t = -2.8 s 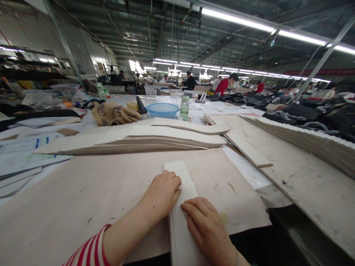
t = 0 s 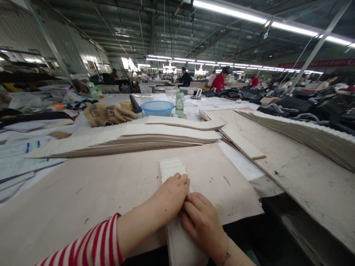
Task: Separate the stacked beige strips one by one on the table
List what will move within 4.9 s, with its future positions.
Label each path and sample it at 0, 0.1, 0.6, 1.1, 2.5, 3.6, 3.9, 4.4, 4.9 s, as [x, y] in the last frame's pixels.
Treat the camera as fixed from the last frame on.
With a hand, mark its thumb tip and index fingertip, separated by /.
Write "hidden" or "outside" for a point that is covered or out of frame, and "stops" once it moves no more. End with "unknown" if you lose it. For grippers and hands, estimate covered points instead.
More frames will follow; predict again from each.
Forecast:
stack of narrow beige strips: [177, 220] [177, 221] [176, 210] [176, 212] [175, 219] [176, 208] stops
left hand: [186, 191]/[190, 188] [184, 191]/[190, 186] [174, 191]/[181, 187] [170, 195]/[177, 189] [177, 196]/[184, 191] [163, 179]/[167, 183] [162, 179]/[165, 179] [169, 172]/[171, 175] [178, 181]/[186, 179]
right hand: [184, 210]/[180, 214] [184, 210]/[179, 212] [184, 210]/[176, 208] [183, 210]/[177, 209] [183, 210]/[178, 211] [184, 210]/[177, 208] stops

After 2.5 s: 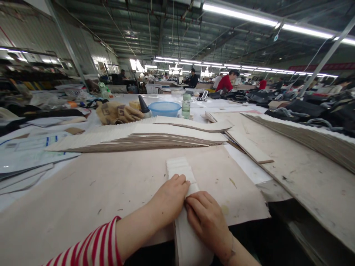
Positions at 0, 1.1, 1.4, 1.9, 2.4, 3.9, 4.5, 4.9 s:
stack of narrow beige strips: [183, 216] [183, 205] [183, 205] [183, 205] [183, 205] [182, 214] [183, 206] [183, 207]
left hand: [184, 193]/[190, 190] [171, 177]/[174, 181] [170, 177]/[172, 177] [177, 170]/[178, 174] [185, 179]/[193, 179] [189, 183]/[192, 184] [177, 186]/[185, 179] [180, 186]/[184, 186]

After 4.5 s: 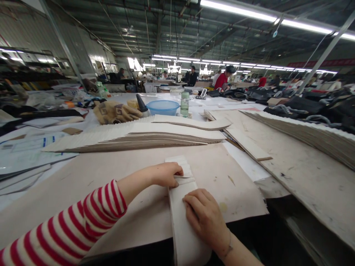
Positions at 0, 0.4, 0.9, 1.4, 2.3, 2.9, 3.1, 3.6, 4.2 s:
left hand: [176, 185]/[183, 178] [178, 185]/[182, 184] [174, 188]/[177, 182] [167, 188]/[176, 178] [174, 188]/[177, 184] [194, 179]/[193, 183] [181, 168]/[183, 171] [167, 173]/[168, 174] [172, 173]/[176, 171]

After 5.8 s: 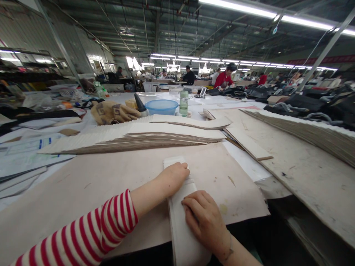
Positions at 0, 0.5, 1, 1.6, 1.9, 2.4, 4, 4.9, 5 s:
stack of narrow beige strips: [180, 206] [180, 207] [180, 207] [180, 207] [180, 207] [180, 209] [181, 187] [180, 206] [180, 207]
left hand: [184, 175]/[186, 180] [175, 176]/[183, 174] [174, 179]/[181, 180] [164, 180]/[175, 178] [167, 180]/[177, 178] [167, 177]/[173, 170] unknown

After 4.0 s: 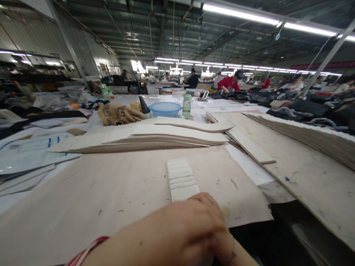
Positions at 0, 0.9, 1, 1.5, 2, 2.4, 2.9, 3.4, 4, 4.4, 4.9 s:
stack of narrow beige strips: [184, 188] [183, 207] stops

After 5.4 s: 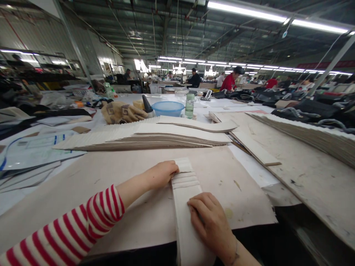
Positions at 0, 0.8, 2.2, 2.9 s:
left hand: [173, 174]/[178, 177] [190, 173]/[191, 175] [181, 198]/[172, 179] [181, 198]/[171, 179]
right hand: [194, 209]/[187, 207] [195, 209]/[188, 206] [192, 161]/[192, 169] [189, 169]/[189, 171]

